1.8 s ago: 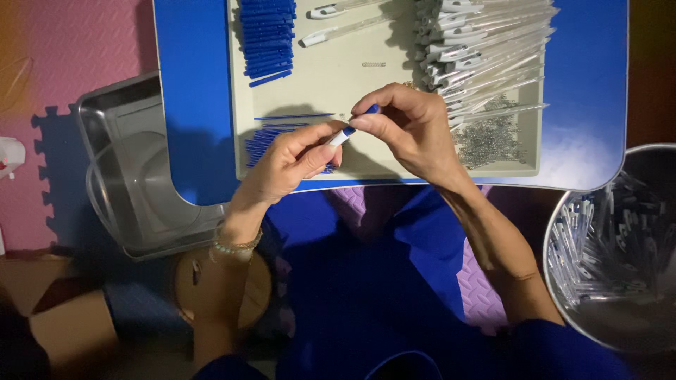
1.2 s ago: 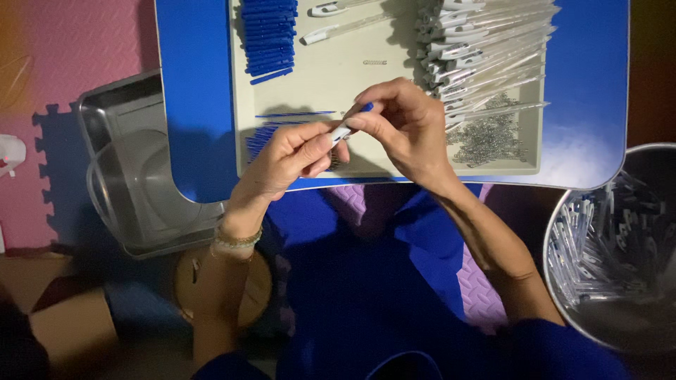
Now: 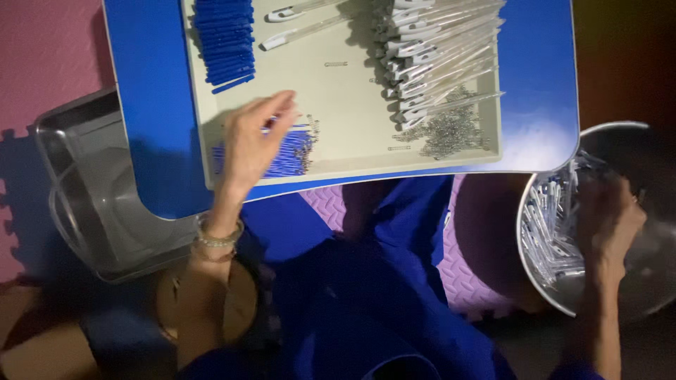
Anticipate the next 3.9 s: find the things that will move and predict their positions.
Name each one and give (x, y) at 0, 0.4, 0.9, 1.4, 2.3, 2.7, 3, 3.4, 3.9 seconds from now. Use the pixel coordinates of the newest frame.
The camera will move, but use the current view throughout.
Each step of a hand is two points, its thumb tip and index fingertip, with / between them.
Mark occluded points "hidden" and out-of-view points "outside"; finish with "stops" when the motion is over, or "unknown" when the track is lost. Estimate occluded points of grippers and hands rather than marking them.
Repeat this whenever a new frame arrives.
thin blue ink refill: hidden (276, 120) (263, 109) (270, 114) (234, 116) (200, 100) (185, 89) (188, 82) hidden
small metal spring: (336, 64) (336, 64) (315, 97) (314, 110) (270, 126) (244, 105) (233, 91) (237, 92) hidden
clear pen barrel with white clip: (306, 31) (306, 31) (306, 31) (306, 31) (306, 31) (310, 51) (299, 85) (291, 96) (255, 94)
left hand: (295, 112)/(294, 92) (272, 122)/(270, 118) (260, 109)/(262, 108) (266, 115)/(267, 116) (258, 118)/(273, 118) (213, 96)/(225, 91) (198, 85)/(212, 78) (211, 81)/(222, 74) (256, 96)/(255, 77)
right hand: (588, 173)/(593, 177) (418, 111)/(418, 98) (326, 97)/(324, 94) (327, 109)/(324, 107) (276, 132)/(282, 126) (331, 50)/(314, 36) (315, 84)/(297, 75) (305, 105)/(288, 85) (266, 103)/(259, 86)

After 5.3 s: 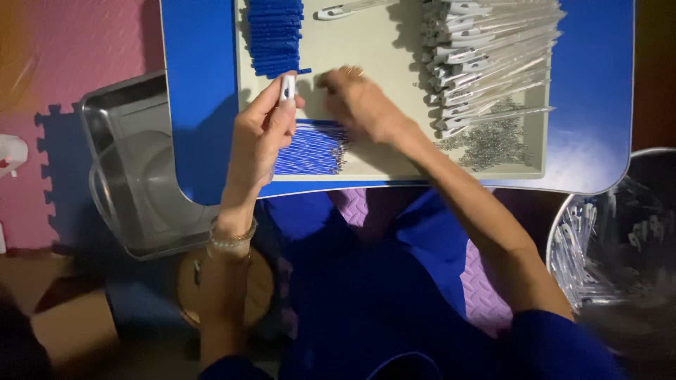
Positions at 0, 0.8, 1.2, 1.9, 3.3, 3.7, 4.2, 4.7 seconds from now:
clear pen barrel with white clip: (286, 101) (301, 119) (305, 132) (333, 142) (333, 143) (354, 168) (359, 179) (355, 141)
blue pen plunger: hidden (335, 94) (364, 79) (358, 102) (359, 106) (363, 136) (367, 164) (383, 107)
left hand: (290, 102)/(292, 72) (326, 121)/(322, 110) (329, 135)/(333, 121) (337, 150)/(347, 115) (337, 153)/(352, 125) (360, 170)/(367, 146) (359, 183)/(366, 159) (355, 146)/(368, 112)
right hand: (335, 99)/(320, 83) (332, 95)/(329, 95) (380, 63)/(373, 65) (360, 93)/(365, 93) (344, 105)/(369, 109) (370, 148)/(376, 154) (364, 154)/(368, 160) (403, 72)/(404, 80)

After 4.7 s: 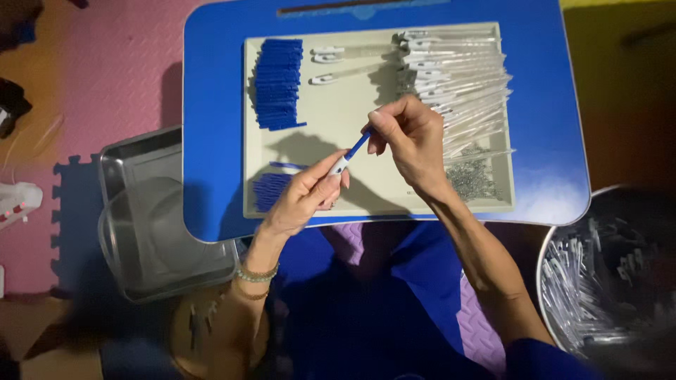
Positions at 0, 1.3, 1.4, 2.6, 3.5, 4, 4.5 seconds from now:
right hand: (372, 114)/(374, 121) (347, 151)/(345, 141) (350, 153)/(343, 146) (391, 113)/(390, 117) (371, 130)/(368, 121) (360, 142)/(373, 137) (349, 149)/(368, 135)

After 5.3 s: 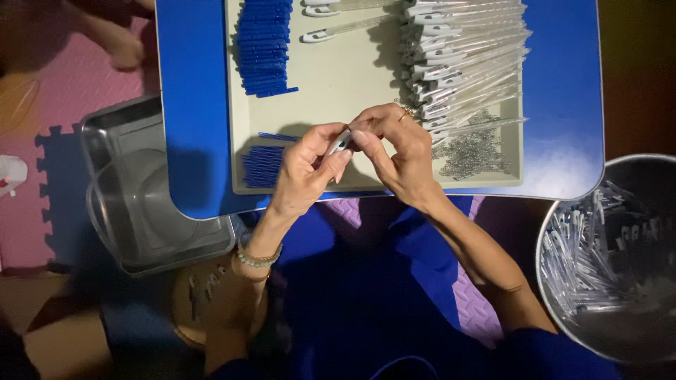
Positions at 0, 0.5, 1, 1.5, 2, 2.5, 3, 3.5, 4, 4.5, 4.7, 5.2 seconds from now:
clear pen barrel with white clip: (334, 149) (343, 152) (347, 161) (342, 163) (347, 159) (350, 156) (351, 153) (354, 143) (358, 138) (359, 136) (360, 137) (360, 142)
blue pen plunger: (351, 132) (361, 119) (379, 119) (380, 118) (378, 128) (376, 131) (373, 133) (386, 111) (397, 107) (391, 110) (393, 110) (391, 117)
left hand: (349, 153)/(350, 127) (345, 147)/(363, 133) (348, 163)/(364, 130) (340, 157)/(361, 132) (347, 159)/(363, 137) (352, 154)/(362, 145) (353, 145)/(360, 150) (364, 149)/(366, 125) (376, 140)/(378, 115) (374, 137)/(379, 120) (376, 139)/(380, 122) (374, 144)/(377, 126)
right hand: (355, 130)/(355, 138) (371, 114)/(357, 111) (398, 83)/(402, 92) (386, 102)/(384, 96) (377, 119)/(387, 114) (370, 124)/(379, 116) (367, 130)/(374, 125) (386, 98)/(387, 93) (394, 95)/(398, 92) (387, 104)/(389, 100) (383, 100)/(387, 100) (387, 108)/(394, 113)

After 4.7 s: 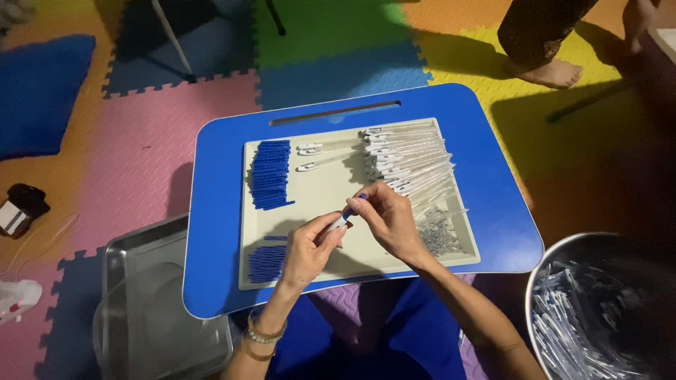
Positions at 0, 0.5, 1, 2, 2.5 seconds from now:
blue pen plunger: (354, 206) (355, 211) (351, 213) (338, 208) (332, 205)
left hand: (345, 227)/(347, 215) (345, 232)/(347, 219) (344, 230)/(345, 219) (341, 229)/(344, 218) (334, 217)/(341, 206)
right hand: (345, 200)/(350, 200) (351, 206)/(357, 209) (354, 212)/(356, 204) (347, 224)/(346, 216) (345, 250)/(344, 224)

